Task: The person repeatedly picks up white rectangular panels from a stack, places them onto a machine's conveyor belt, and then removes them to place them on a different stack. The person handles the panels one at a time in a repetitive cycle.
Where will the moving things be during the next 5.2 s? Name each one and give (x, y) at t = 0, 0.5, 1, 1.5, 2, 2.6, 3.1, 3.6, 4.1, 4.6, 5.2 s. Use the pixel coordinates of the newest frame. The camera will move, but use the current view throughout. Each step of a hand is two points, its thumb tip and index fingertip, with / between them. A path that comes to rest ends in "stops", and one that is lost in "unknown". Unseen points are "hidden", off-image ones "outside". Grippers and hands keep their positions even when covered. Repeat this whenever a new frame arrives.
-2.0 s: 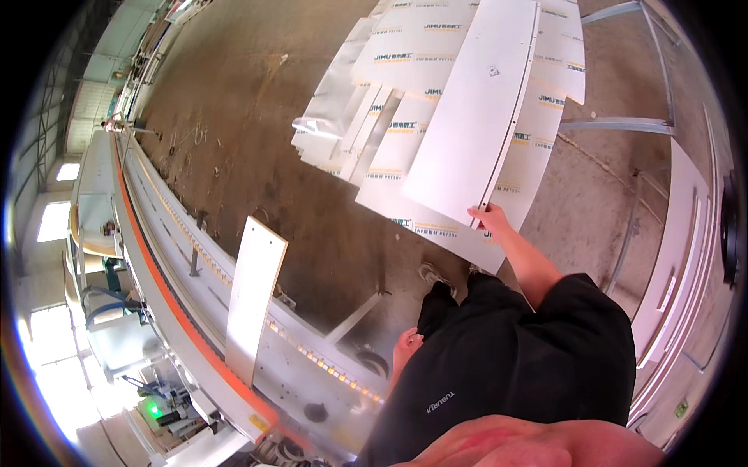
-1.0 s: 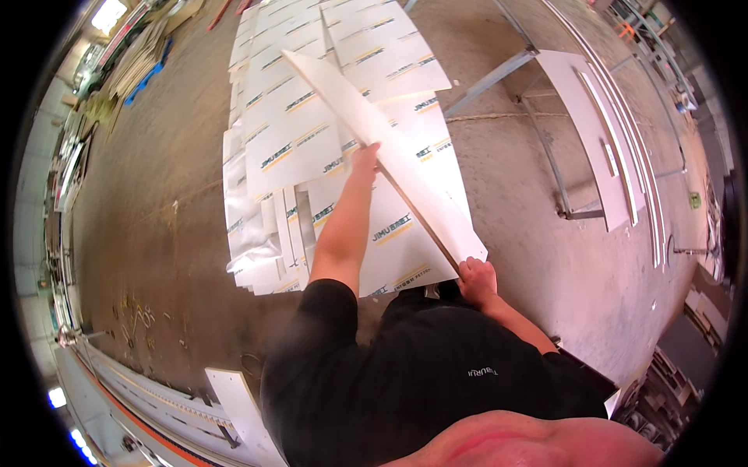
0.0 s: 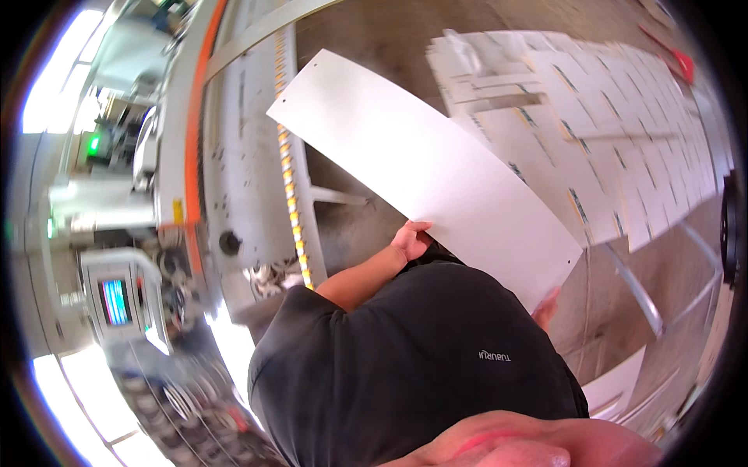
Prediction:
long white rectangular panel: (427, 175) (316, 257) (264, 285) (256, 276) (259, 227) (276, 183) stops
left hand: (429, 223)/(439, 221) (357, 283)/(365, 290) (289, 290)/(275, 297) (280, 284)/(270, 292) (273, 247)/(262, 253) (302, 225)/(300, 224) (404, 293)/(398, 296) (499, 358)/(500, 350) (590, 351)/(585, 348) unknown
right hand: (559, 289)/(548, 287) (517, 216)/(513, 224) (452, 226)/(457, 229) (443, 217)/(450, 218) (433, 173)/(444, 177) (449, 332)/(465, 329) (455, 361)/(457, 359) (490, 376)/(486, 372) (522, 389)/(514, 390) (552, 390)/(546, 387) (608, 387)/(604, 385)

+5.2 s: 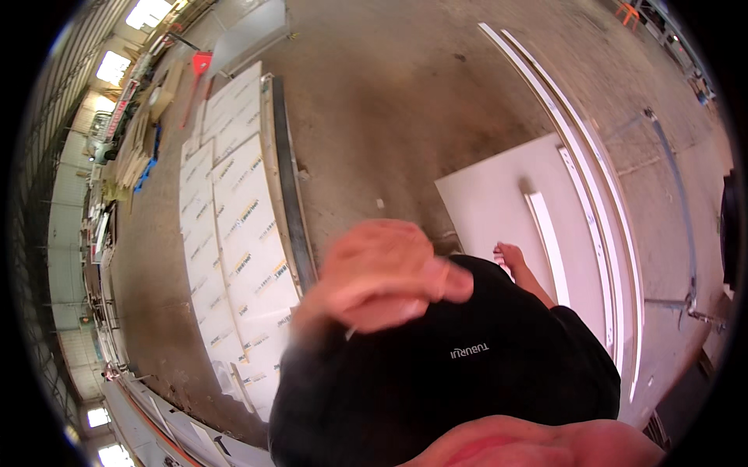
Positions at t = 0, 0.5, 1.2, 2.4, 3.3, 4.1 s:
left hand: (434, 287)/(457, 270) (381, 166)/(387, 162) (332, 66)/(337, 66) (274, 24)/(275, 26) (210, 67)/(212, 69) (177, 90)/(178, 92)
right hand: (497, 245)/(495, 251) (468, 214)/(470, 222) (446, 141)/(452, 143) (338, 31)/(342, 33) (244, 44)/(246, 44) (197, 70)/(199, 70)

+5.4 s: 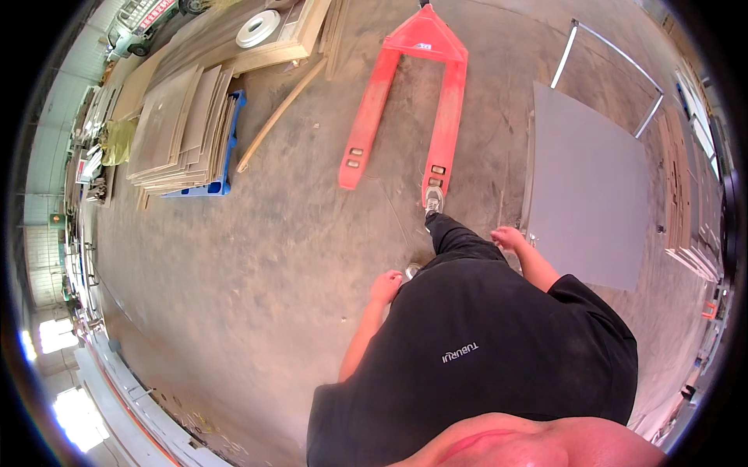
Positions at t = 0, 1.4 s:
left hand: (400, 277)/(400, 275) (404, 102)/(404, 106)
right hand: (490, 234)/(492, 237) (507, 175)/(507, 181)

